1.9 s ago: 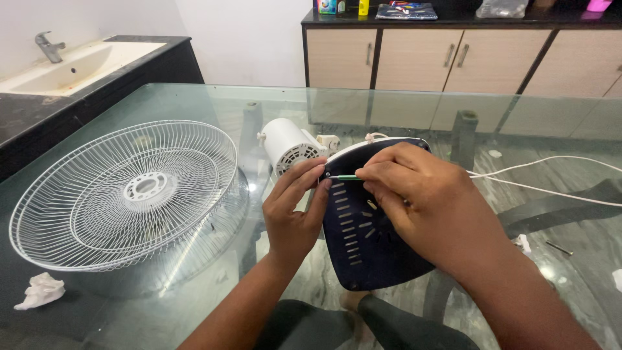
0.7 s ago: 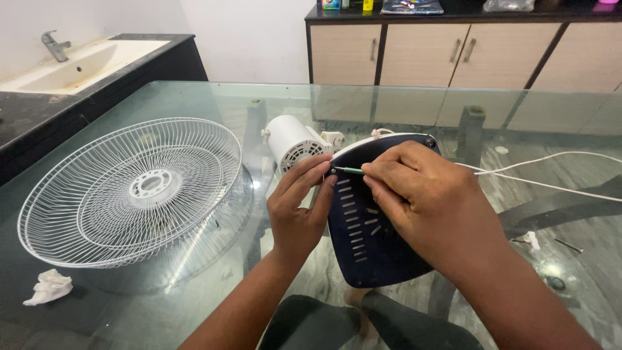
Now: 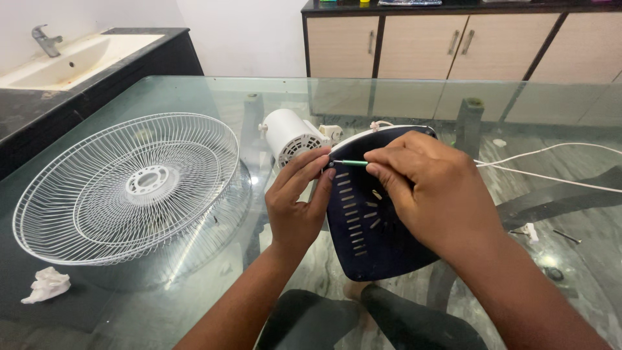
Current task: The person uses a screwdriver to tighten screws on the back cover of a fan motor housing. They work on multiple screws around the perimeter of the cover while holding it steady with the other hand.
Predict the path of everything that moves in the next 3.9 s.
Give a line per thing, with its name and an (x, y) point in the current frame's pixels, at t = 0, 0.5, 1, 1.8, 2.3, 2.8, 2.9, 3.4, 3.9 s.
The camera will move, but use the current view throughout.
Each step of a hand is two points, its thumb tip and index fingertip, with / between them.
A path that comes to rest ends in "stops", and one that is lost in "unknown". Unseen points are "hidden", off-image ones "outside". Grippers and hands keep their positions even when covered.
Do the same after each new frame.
green screwdriver: (363, 164) (370, 161) (367, 163) (378, 153) (375, 155) (376, 155) (377, 156) (407, 122) (354, 163)
black rubber foot with screw: (330, 164) (333, 163) (330, 167) (289, 145) (276, 143) (285, 148) (285, 149) (315, 155) (337, 168)
left hand: (331, 170)/(329, 157) (333, 172)/(330, 152) (335, 174)/(332, 156) (293, 156)/(291, 138) (270, 143)/(288, 145) (277, 146)/(289, 155) (278, 148)/(289, 156) (313, 165)/(311, 154) (332, 177)/(332, 165)
right hand: (374, 168)/(370, 155) (379, 160)/(376, 152) (376, 166)/(375, 153) (383, 147)/(383, 137) (382, 150)/(383, 139) (383, 148)/(383, 140) (383, 148)/(385, 139) (402, 132)/(393, 137) (347, 175)/(339, 180)

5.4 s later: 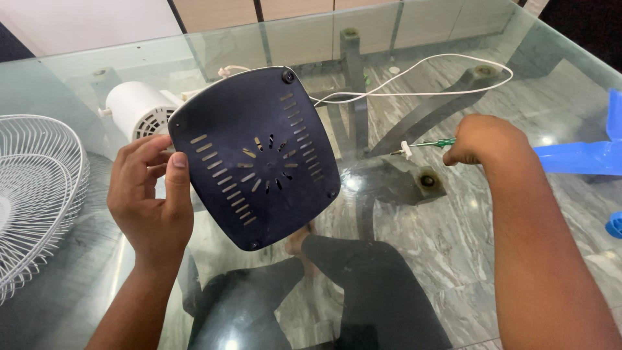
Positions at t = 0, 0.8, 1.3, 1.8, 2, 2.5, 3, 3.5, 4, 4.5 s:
green screwdriver: (442, 143) (452, 108) (365, 111) (359, 86) (361, 100) (340, 112) (331, 120) (333, 118) (328, 111) (325, 112)
table fan body with navy base cover: (259, 158) (256, 159) (255, 175) (246, 180) (258, 174) stops
left hand: (181, 153)/(173, 144) (203, 160)/(179, 130) (196, 170)/(177, 130) (239, 113)/(228, 59) (277, 111)/(287, 73) (284, 101)/(287, 80) stops
right hand: (450, 164)/(465, 155) (429, 122)/(466, 127) (369, 109)/(379, 110) (341, 72)/(355, 74) (350, 91)/(358, 88) (327, 108)/(331, 96) (316, 115)/(322, 105) (314, 115)/(325, 104) (308, 110)/(318, 96) (305, 112)/(311, 94)

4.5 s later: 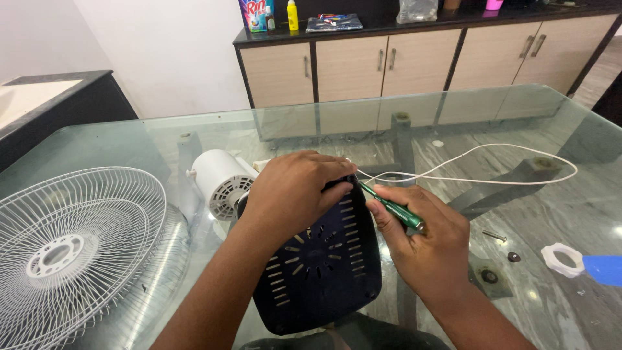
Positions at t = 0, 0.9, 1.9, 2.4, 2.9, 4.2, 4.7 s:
green screwdriver: (391, 206) (391, 205) (392, 207) (395, 210) (395, 200) (381, 191) (368, 181)
right hand: (371, 205)/(378, 188) (370, 203)/(377, 188) (368, 205)/(373, 190) (374, 208)/(372, 194) (373, 194)/(378, 188) (360, 192)/(372, 187) (374, 193)/(370, 177)

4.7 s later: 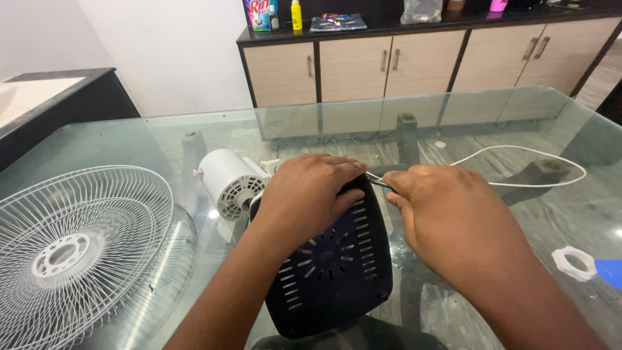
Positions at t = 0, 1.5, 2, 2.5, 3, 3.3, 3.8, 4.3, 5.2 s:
green screwdriver: (383, 183) (398, 190) (398, 179) (408, 170) (407, 179) (406, 181) (386, 183) (405, 188) (412, 195)
right hand: (390, 195)/(385, 178) (382, 192)/(394, 170) (388, 192)/(390, 171) (394, 167)/(408, 166) (394, 182)/(398, 171) (385, 186)/(391, 170) (389, 170)/(402, 165) (389, 193)/(389, 169) (383, 189)/(412, 202)

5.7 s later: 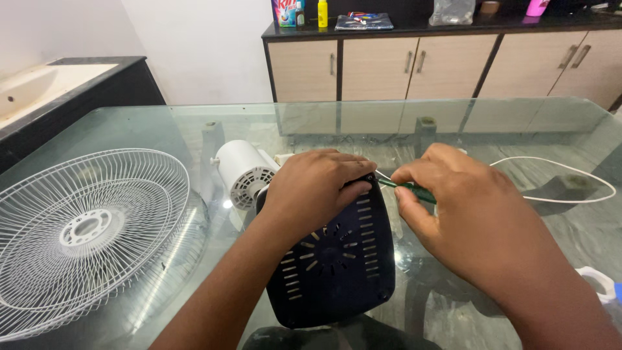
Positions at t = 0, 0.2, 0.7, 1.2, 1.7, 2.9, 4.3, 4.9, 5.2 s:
green screwdriver: (414, 191) (411, 187) (418, 187) (411, 188) (420, 187) (421, 186) (401, 185) (416, 179) (406, 185)
right hand: (402, 195)/(404, 183) (399, 199)/(395, 172) (402, 190)/(405, 171) (399, 188)/(408, 176) (403, 193)/(411, 176) (403, 192)/(412, 181) (392, 196)/(394, 169) (400, 184)/(416, 180) (389, 191)/(397, 172)

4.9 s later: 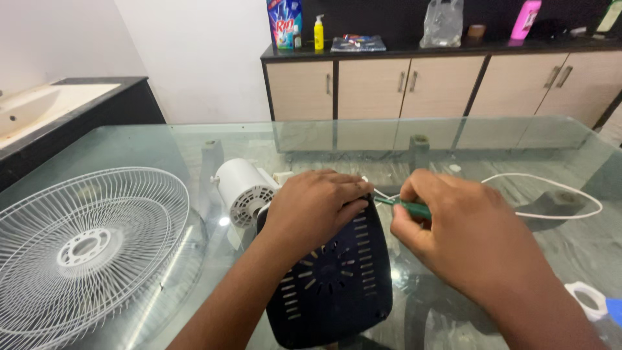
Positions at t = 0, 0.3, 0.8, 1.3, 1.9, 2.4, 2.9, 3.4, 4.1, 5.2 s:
green screwdriver: (410, 207) (401, 213) (402, 211) (405, 214) (410, 213) (419, 207) (401, 176) (389, 167) (392, 172) (390, 178)
left hand: (361, 207)/(366, 188) (362, 210)/(367, 192) (363, 210)/(367, 193) (366, 211)/(369, 194) (365, 210)/(368, 194) (365, 214)/(368, 199) (368, 218)/(371, 199) (368, 200)/(372, 188) (368, 192)/(376, 183) (371, 191)/(373, 186)
right hand: (395, 212)/(410, 208) (385, 219)/(392, 200) (396, 223)/(390, 203) (389, 214)/(396, 204) (396, 221)/(399, 206) (403, 212)/(409, 203) (412, 202)/(398, 187) (373, 225)/(389, 185) (366, 198)/(388, 190) (376, 198)/(386, 191)

